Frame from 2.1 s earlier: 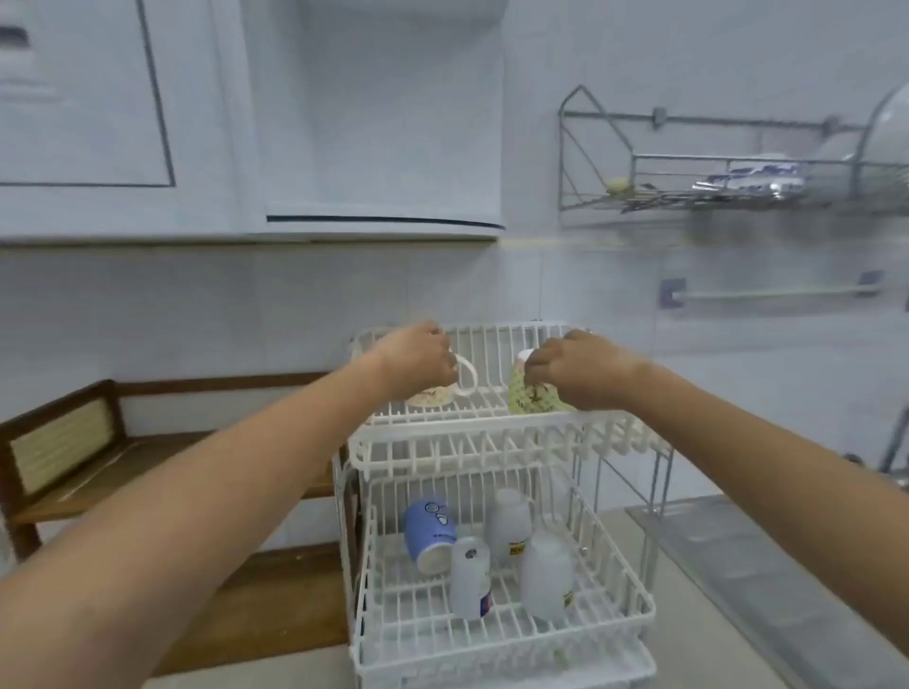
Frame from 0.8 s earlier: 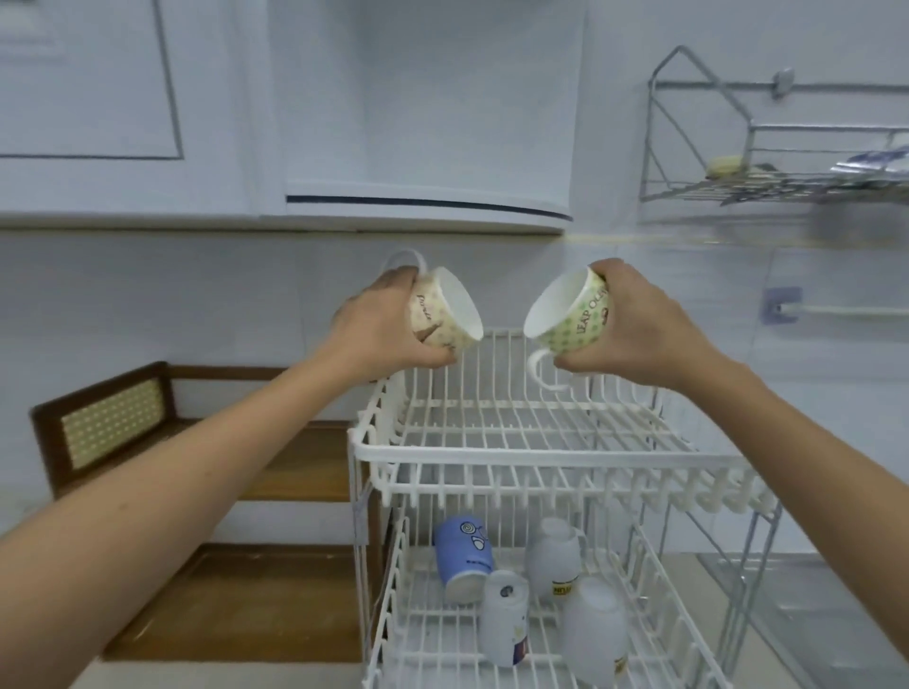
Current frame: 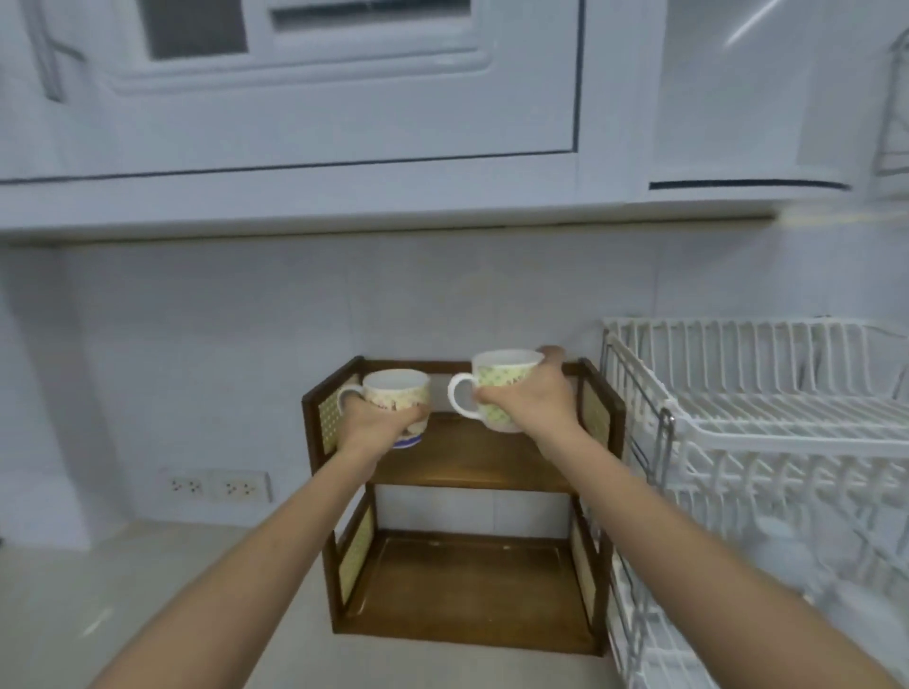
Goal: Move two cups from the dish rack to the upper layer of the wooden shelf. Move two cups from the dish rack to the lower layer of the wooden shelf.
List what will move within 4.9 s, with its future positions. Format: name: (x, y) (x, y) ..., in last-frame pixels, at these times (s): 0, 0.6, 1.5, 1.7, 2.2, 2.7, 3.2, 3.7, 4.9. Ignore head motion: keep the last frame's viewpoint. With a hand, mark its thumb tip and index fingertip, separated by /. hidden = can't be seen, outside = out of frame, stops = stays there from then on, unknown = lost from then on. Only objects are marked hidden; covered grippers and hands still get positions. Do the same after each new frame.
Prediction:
green anchor mug: (506, 388) (476, 409) stops
small white cup with blue and red print: (751, 610) (751, 610) (751, 610) (751, 610) (751, 610) (751, 636) outside (440, 644) (395, 562)
white Jotun cup without handle: (861, 625) (861, 625) (861, 625) (861, 625) (861, 625) (839, 647) (908, 619) (624, 686) (470, 558)
left hand: (427, 407)/(376, 395) (423, 413)/(372, 404) (507, 571)/(509, 530) (649, 688)/(672, 679) (749, 645)/(790, 622) (719, 610)/(755, 599) outside/(776, 671) (475, 660)/(427, 609) (415, 574)/(382, 551)
right hand: (469, 392)/(528, 359) (443, 414)/(499, 390) (592, 622)/(593, 561) outside/(732, 642) (886, 671)/(814, 612) (856, 639)/(797, 606) outside/(892, 576) outside/(619, 616) (449, 578)/(492, 536)

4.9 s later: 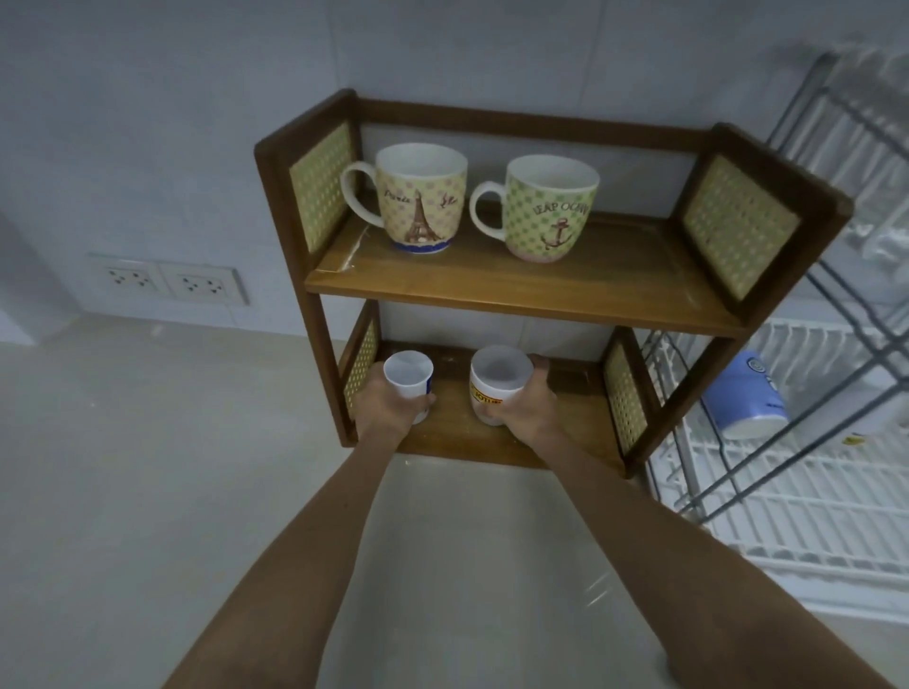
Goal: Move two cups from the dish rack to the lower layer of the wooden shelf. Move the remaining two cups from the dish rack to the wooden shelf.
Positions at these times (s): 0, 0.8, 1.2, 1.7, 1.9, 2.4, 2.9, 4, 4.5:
blue cartoon face mug: (744, 396) (744, 396) (744, 396) (748, 387) (734, 382) (811, 415) outside (539, 420) (568, 408)
white Jotun mug with handle: (859, 405) (859, 405) (859, 405) (860, 394) (862, 396) outside outside (682, 214) (686, 216)
left hand: (433, 397)/(392, 370) (681, 566)/(710, 542) (884, 492)/(887, 455) (798, 395)/(722, 377) (780, 392)/(696, 374) (863, 435)/(789, 394) outside/(856, 571) (571, 455)/(516, 380) (601, 443)/(548, 377)
right hand: (474, 404)/(524, 360) (814, 566)/(814, 553) outside/(902, 467) (843, 427)/(798, 397) (884, 428)/(795, 389) outside outside (618, 176)/(730, 171) (631, 477)/(660, 432)

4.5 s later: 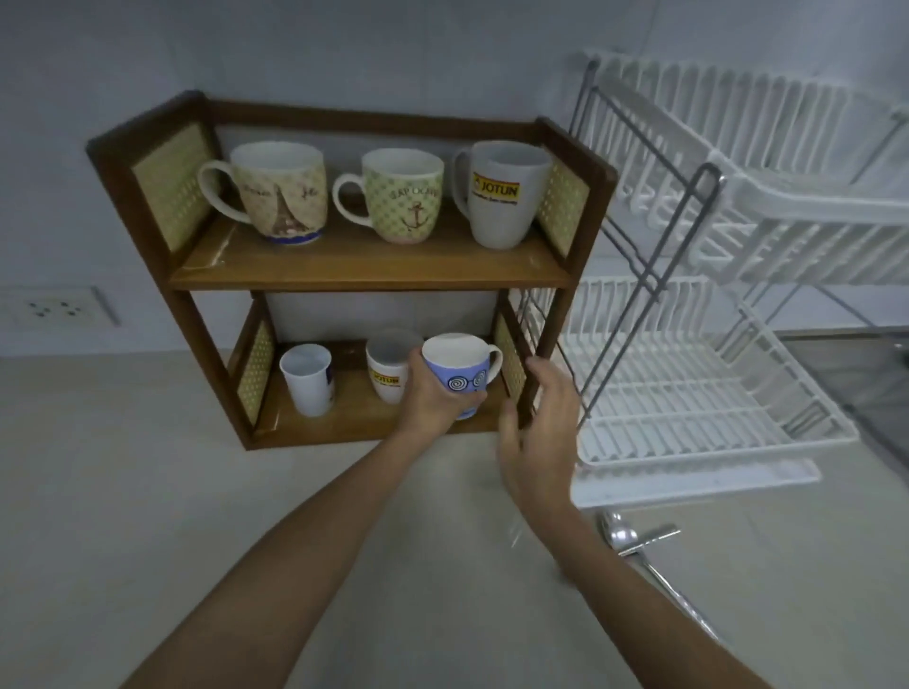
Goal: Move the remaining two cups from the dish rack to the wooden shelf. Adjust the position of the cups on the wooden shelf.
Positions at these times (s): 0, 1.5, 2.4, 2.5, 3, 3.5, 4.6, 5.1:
left hand: (487, 397)/(437, 349) (330, 152)/(340, 134) (297, 182)/(307, 132) (292, 183)/(304, 131) (416, 188)/(393, 152) (411, 191)/(397, 129) (313, 381)/(326, 341) (331, 364)/(302, 349)
right hand: (505, 415)/(523, 374) (420, 224)/(411, 202) (371, 188)/(370, 128) (376, 179)/(374, 125) (470, 194)/(478, 142) (470, 188)/(461, 127) (400, 378)/(350, 350) (379, 379)/(379, 325)

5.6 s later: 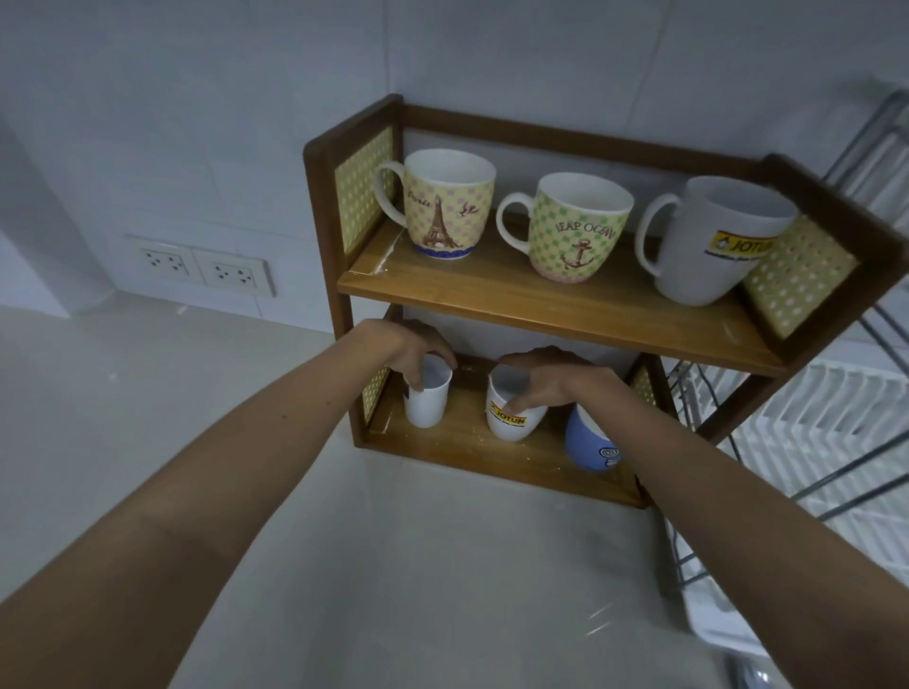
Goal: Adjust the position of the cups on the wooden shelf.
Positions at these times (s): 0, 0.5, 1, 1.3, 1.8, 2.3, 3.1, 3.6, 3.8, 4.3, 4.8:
small white cup with blue and red print: (428, 393) (433, 389) (441, 380) (441, 380) (441, 380) (441, 380) (434, 391) (432, 390) (432, 390) (423, 379) (423, 379)
blue cartoon face mug: (594, 440) (594, 440) (594, 440) (600, 432) (582, 420) (596, 425) (609, 419) (609, 419) (609, 419) (594, 426) (591, 423)
left hand: (423, 387)/(454, 363) (447, 378)/(438, 350) (491, 388)/(491, 335) (514, 411)/(513, 346) (519, 399)/(506, 347) (518, 400)/(506, 348) (437, 391)/(447, 345) (437, 390)/(447, 347) (440, 391)/(451, 341) (518, 415)/(504, 352) (502, 416)/(488, 337)
right hand: (502, 409)/(500, 353) (497, 405)/(496, 350) (539, 395)/(567, 361) (584, 439)/(584, 384) (577, 437)/(578, 373) (601, 444)/(570, 382) (536, 423)/(534, 350) (486, 415)/(495, 357) (487, 414)/(496, 353) (568, 410)/(582, 369) (561, 397)/(578, 355)

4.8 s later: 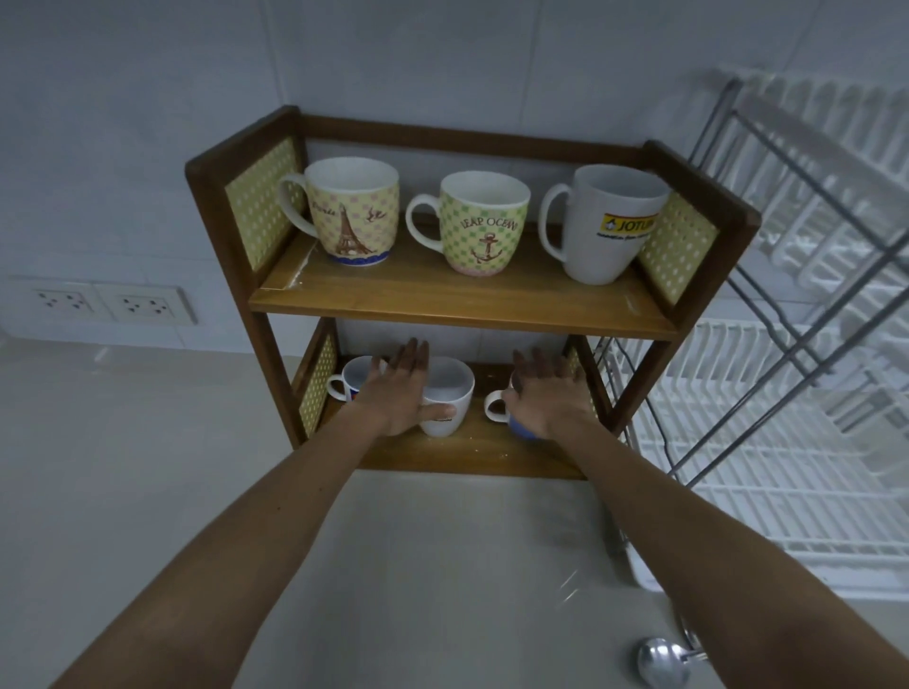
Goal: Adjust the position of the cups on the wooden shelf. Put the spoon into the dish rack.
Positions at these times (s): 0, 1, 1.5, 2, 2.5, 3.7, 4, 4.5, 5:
white Jotun mug with handle: (611, 223) (611, 223) (611, 223) (611, 223) (607, 236) (637, 242) stops
metal spoon with round bowl: (692, 656) (692, 656) (692, 656) (692, 656) (692, 656) (692, 656) (692, 656) (704, 662) (893, 638)
metal spoon with patterned handle: (717, 654) (717, 654) (717, 654) (717, 654) (717, 654) (717, 654) (717, 654) (672, 671) outside
left hand: (445, 412)/(422, 337) (437, 400)/(425, 342) (454, 406)/(441, 348) (490, 238)/(494, 193) (504, 231)/(468, 165) outside outside outside outside
right hand: (499, 386)/(510, 344) (492, 381)/(497, 339) (514, 400)/(520, 386) (575, 173)/(576, 165) (563, 228)/(577, 170) outside/(778, 684) (807, 682)/(767, 624) (763, 670)/(741, 647) outside

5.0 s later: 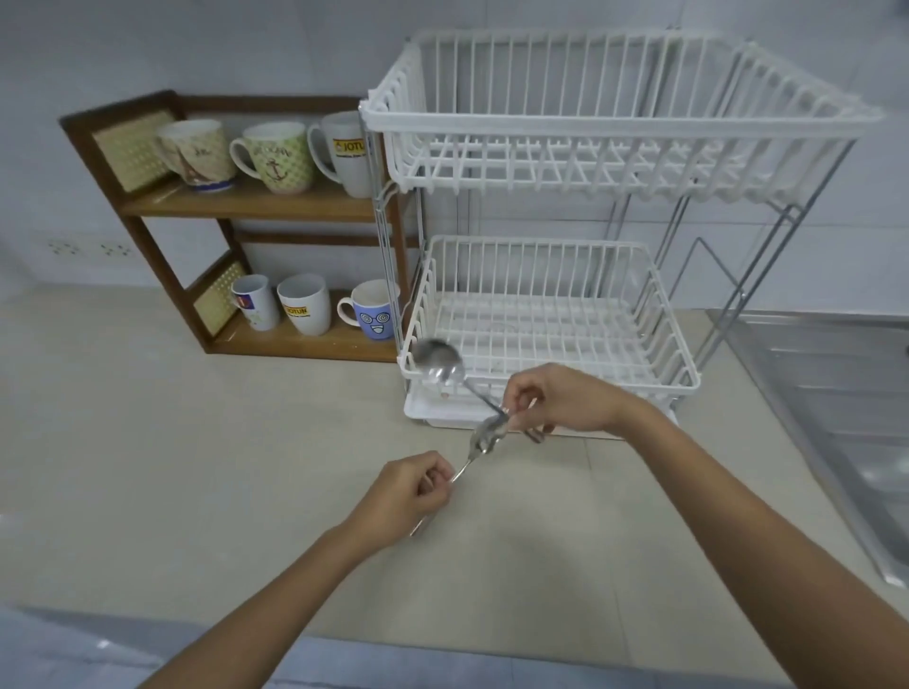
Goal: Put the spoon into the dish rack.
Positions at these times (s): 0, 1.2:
metal spoon with round bowl: (476, 391) (528, 332)
metal spoon with patterned handle: (457, 476) (488, 347)
left hand: (449, 485)/(453, 485) (493, 350)/(490, 352)
right hand: (514, 419)/(516, 412) (541, 360)/(535, 350)

